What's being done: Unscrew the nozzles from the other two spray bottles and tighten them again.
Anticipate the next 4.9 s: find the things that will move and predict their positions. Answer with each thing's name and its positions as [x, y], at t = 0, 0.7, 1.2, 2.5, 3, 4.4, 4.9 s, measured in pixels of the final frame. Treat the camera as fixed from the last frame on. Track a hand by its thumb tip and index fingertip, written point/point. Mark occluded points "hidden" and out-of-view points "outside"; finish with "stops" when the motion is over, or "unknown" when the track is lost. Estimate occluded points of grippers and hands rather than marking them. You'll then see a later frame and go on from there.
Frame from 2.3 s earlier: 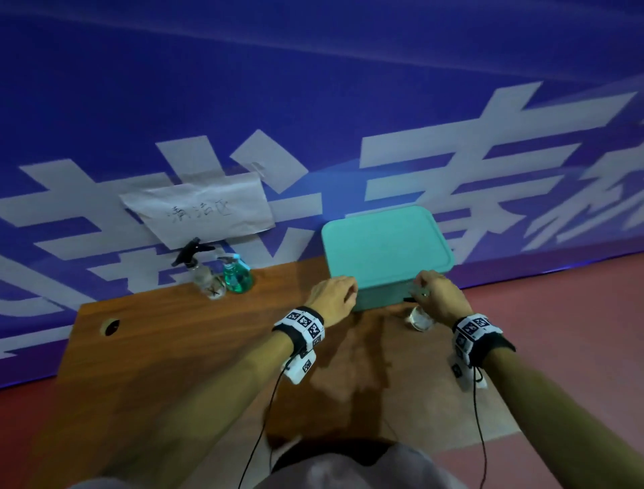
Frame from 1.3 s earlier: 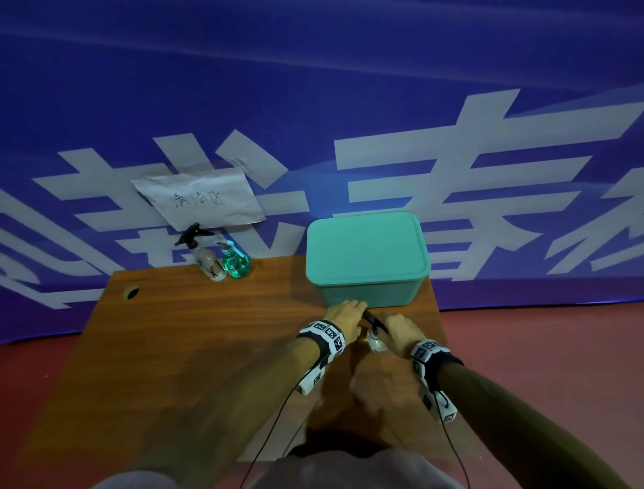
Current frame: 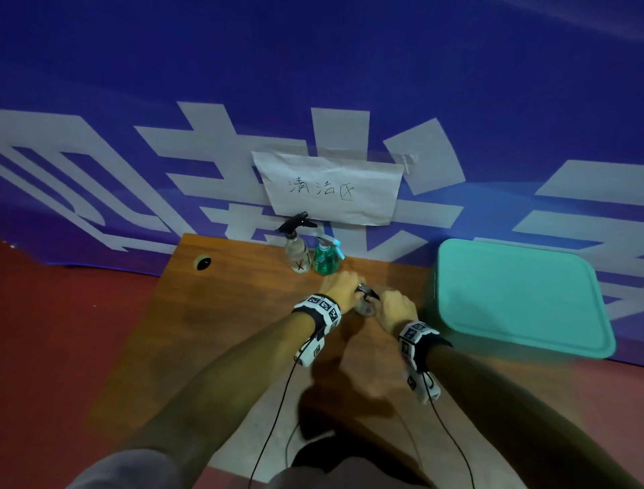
small clear spray bottle with black nozzle: [365, 301] [362, 259] [360, 257] [359, 258] [360, 258] hidden hidden
left hand: [360, 291]/[362, 287] [358, 287]/[353, 263] [371, 271]/[366, 268] [364, 277]/[362, 268] [364, 270]/[359, 267] [326, 263]/[317, 249] [323, 256]/[321, 251]
right hand: [374, 302]/[375, 305] [367, 253]/[368, 257] [364, 257]/[367, 252] [366, 264]/[368, 249] [361, 259]/[369, 248] [324, 247]/[326, 229] unknown

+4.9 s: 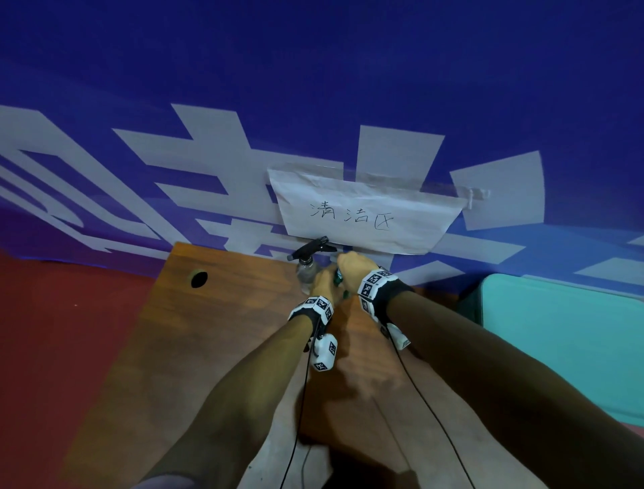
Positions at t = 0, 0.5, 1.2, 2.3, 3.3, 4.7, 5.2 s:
green spray bottle with light blue nozzle: [338, 276] [338, 278] [339, 283] [337, 285] [338, 282] [336, 293] [336, 293]
left hand: [340, 283]/[337, 275] [341, 280]/[342, 276] [349, 299]/[345, 276] [348, 291]/[344, 279] [347, 296]/[341, 274] [288, 303]/[274, 290] [296, 294]/[282, 267]

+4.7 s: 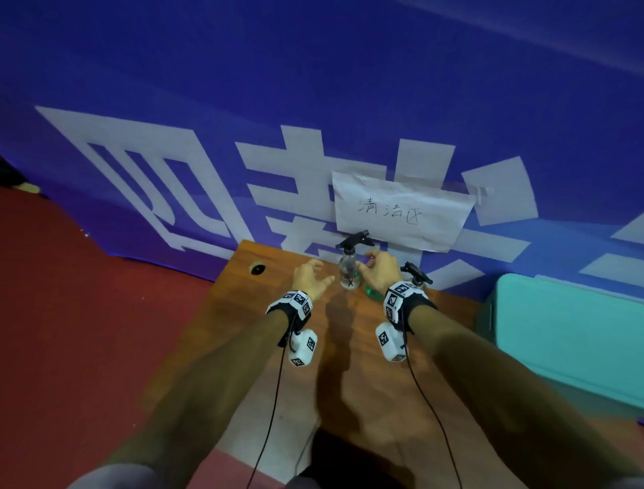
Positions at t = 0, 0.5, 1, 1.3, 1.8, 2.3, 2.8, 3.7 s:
left hand: [333, 279]/[323, 269] [339, 279]/[328, 260] [344, 269]/[346, 265] [346, 269]/[347, 263] [350, 267]/[348, 261] [347, 267]/[345, 265] [351, 269]/[348, 266] [354, 269]/[347, 263]
right hand: [358, 263]/[365, 258] [348, 259]/[356, 260] [344, 249]/[354, 261] [345, 252]/[356, 260] [345, 255]/[356, 264] [343, 251]/[352, 261] [345, 256]/[354, 241] [344, 254]/[349, 246]

